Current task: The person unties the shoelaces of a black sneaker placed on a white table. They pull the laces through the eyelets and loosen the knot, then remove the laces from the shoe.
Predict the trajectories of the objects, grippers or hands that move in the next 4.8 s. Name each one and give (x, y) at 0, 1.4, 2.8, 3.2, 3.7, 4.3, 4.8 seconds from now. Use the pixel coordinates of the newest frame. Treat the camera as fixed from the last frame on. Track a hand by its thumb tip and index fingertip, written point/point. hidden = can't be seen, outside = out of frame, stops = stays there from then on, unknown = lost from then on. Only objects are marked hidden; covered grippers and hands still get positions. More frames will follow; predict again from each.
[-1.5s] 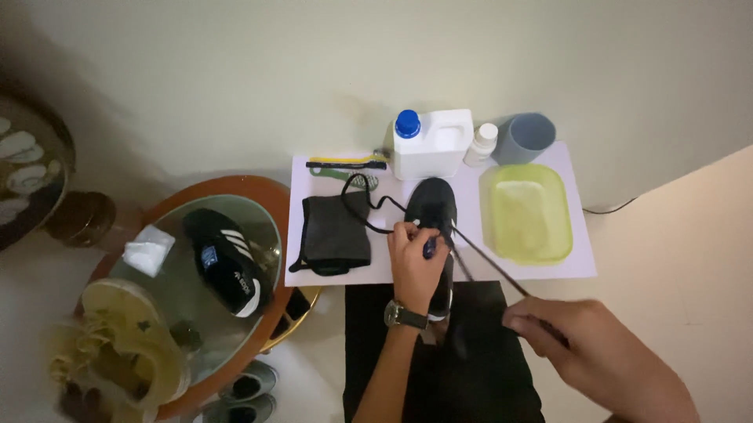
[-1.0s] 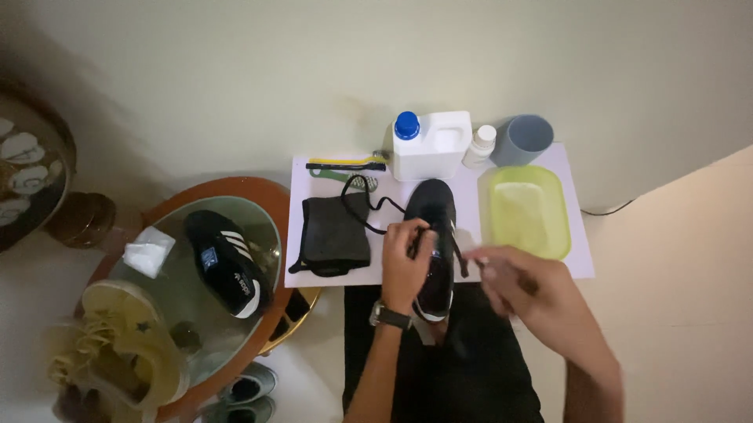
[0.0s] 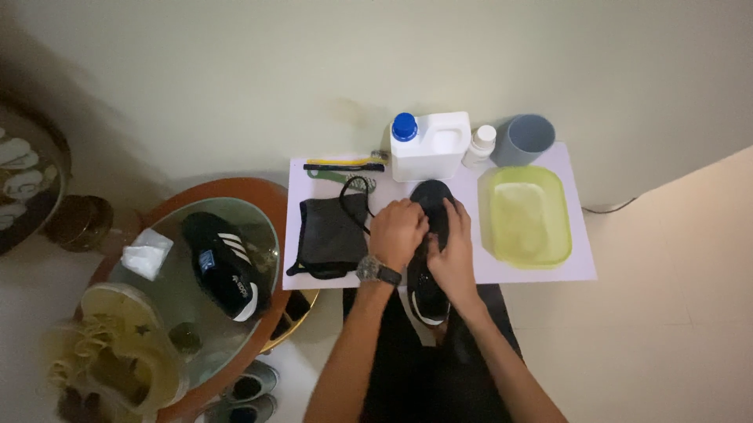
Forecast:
black shoelace: (367, 211) (369, 207) (375, 207) (389, 203) (384, 202) (382, 202) (375, 208)
left hand: (428, 214)/(419, 220) (418, 212)/(417, 202) (422, 210)/(415, 221) (421, 215)/(406, 226) (389, 204)/(378, 207) (393, 202)/(385, 217) (351, 192)/(351, 202)
right hand: (433, 237)/(446, 197) (447, 244)/(449, 199) (446, 243)/(452, 203) (448, 244)/(451, 205) (449, 248)/(451, 215) (448, 245)/(449, 221) (448, 246)/(448, 221)

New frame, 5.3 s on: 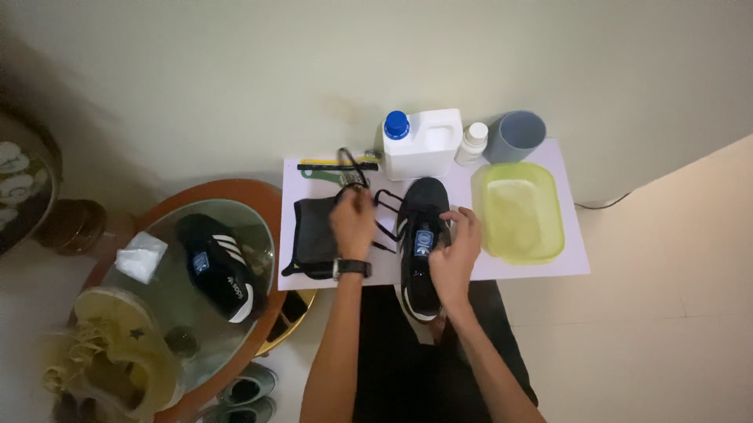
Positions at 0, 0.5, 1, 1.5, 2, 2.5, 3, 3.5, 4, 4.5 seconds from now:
left hand: (368, 192)/(368, 203) (411, 219)/(393, 217) (418, 240)/(406, 218) (441, 245)/(427, 246) (429, 242)/(421, 245) (433, 238)/(421, 247) (428, 237)/(419, 245) stops
right hand: (443, 243)/(443, 218) (439, 229)/(430, 223) (450, 221)/(445, 217) (439, 217)/(441, 213) (435, 219)/(437, 212) (439, 201)/(433, 216) (438, 204)/(433, 210) (445, 213)/(438, 215) (455, 216)/(448, 218) (462, 223)/(452, 235)

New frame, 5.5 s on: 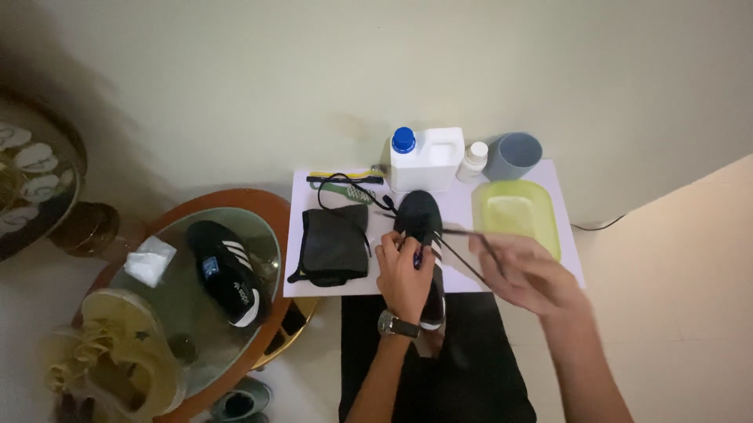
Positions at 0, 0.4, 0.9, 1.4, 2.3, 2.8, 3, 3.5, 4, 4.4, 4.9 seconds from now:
black shoelace: (431, 229) (431, 228) (403, 219) (437, 220) (450, 213) (449, 217) (446, 220) (388, 205) (384, 204) (382, 201) (374, 208)
left hand: (425, 245)/(418, 256) (423, 244)/(417, 257) (426, 246)/(417, 258) (427, 257)/(417, 253) (409, 252)/(418, 234) (411, 252)/(417, 234) (412, 252)/(418, 233) (420, 262)/(426, 238) (415, 263)/(423, 243) (411, 245)/(406, 217) (399, 225)/(403, 228)
right hand: (497, 251)/(465, 237) (486, 255)/(463, 259) (428, 233)/(439, 229) (466, 203)/(467, 216) (451, 219)/(472, 208) (450, 226)/(468, 204) (446, 239)/(444, 220) (432, 224)/(438, 212) (446, 218)/(446, 209) (440, 230)/(439, 223) (431, 224)/(423, 219)

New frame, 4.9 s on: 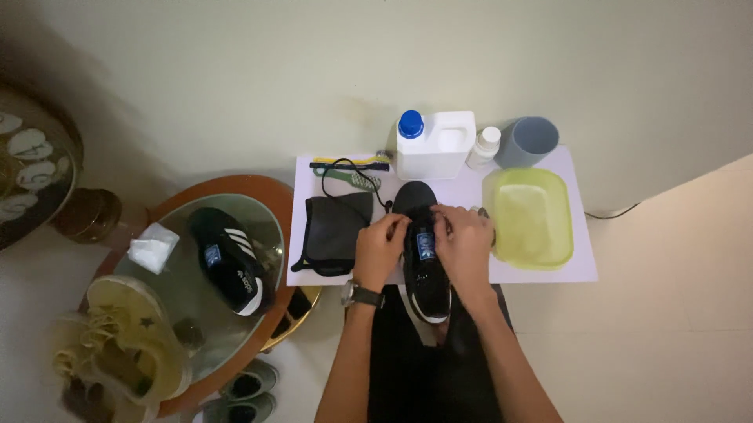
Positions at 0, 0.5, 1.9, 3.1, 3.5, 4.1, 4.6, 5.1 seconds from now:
black shoelace: (380, 197) (376, 190) (372, 185) (375, 191) (377, 195) (376, 192) (371, 183) (371, 183)
left hand: (406, 216)/(410, 218) (413, 208)/(404, 213) (403, 189)/(397, 194) (409, 206)/(398, 214) (362, 188)/(362, 189) (357, 186)/(358, 184) (382, 199)/(382, 203) (402, 202)/(393, 216)
right hand: (440, 214)/(431, 209) (423, 223)/(428, 198) (425, 216)/(430, 197) stops

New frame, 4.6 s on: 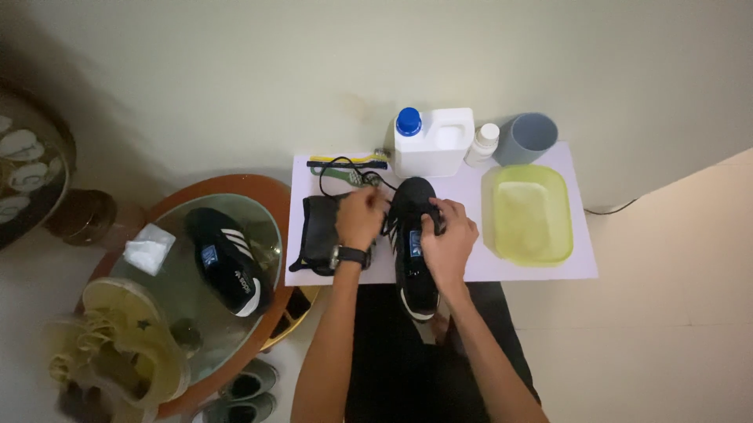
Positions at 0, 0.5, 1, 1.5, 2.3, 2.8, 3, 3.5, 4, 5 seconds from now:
left hand: (380, 196)/(380, 201) (401, 200)/(392, 214) (401, 199)/(392, 219) (406, 203)/(395, 219) (392, 193)/(389, 198) (424, 238)/(407, 213) (447, 242)/(425, 238) (428, 238)/(422, 236) stops

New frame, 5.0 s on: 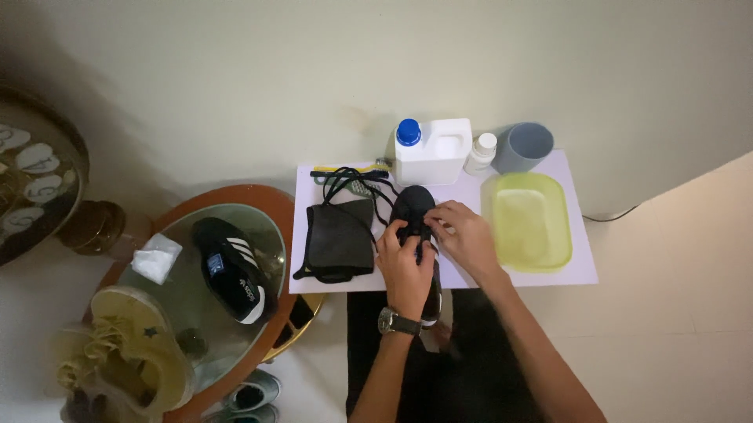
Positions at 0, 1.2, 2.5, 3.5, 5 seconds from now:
black shoelace: (365, 186) (364, 185) (376, 189) (383, 194) (412, 206)
right hand: (431, 222)/(425, 217) (421, 217)/(416, 194) (455, 232)/(438, 225) (461, 213)/(449, 222) (470, 205)/(454, 206)

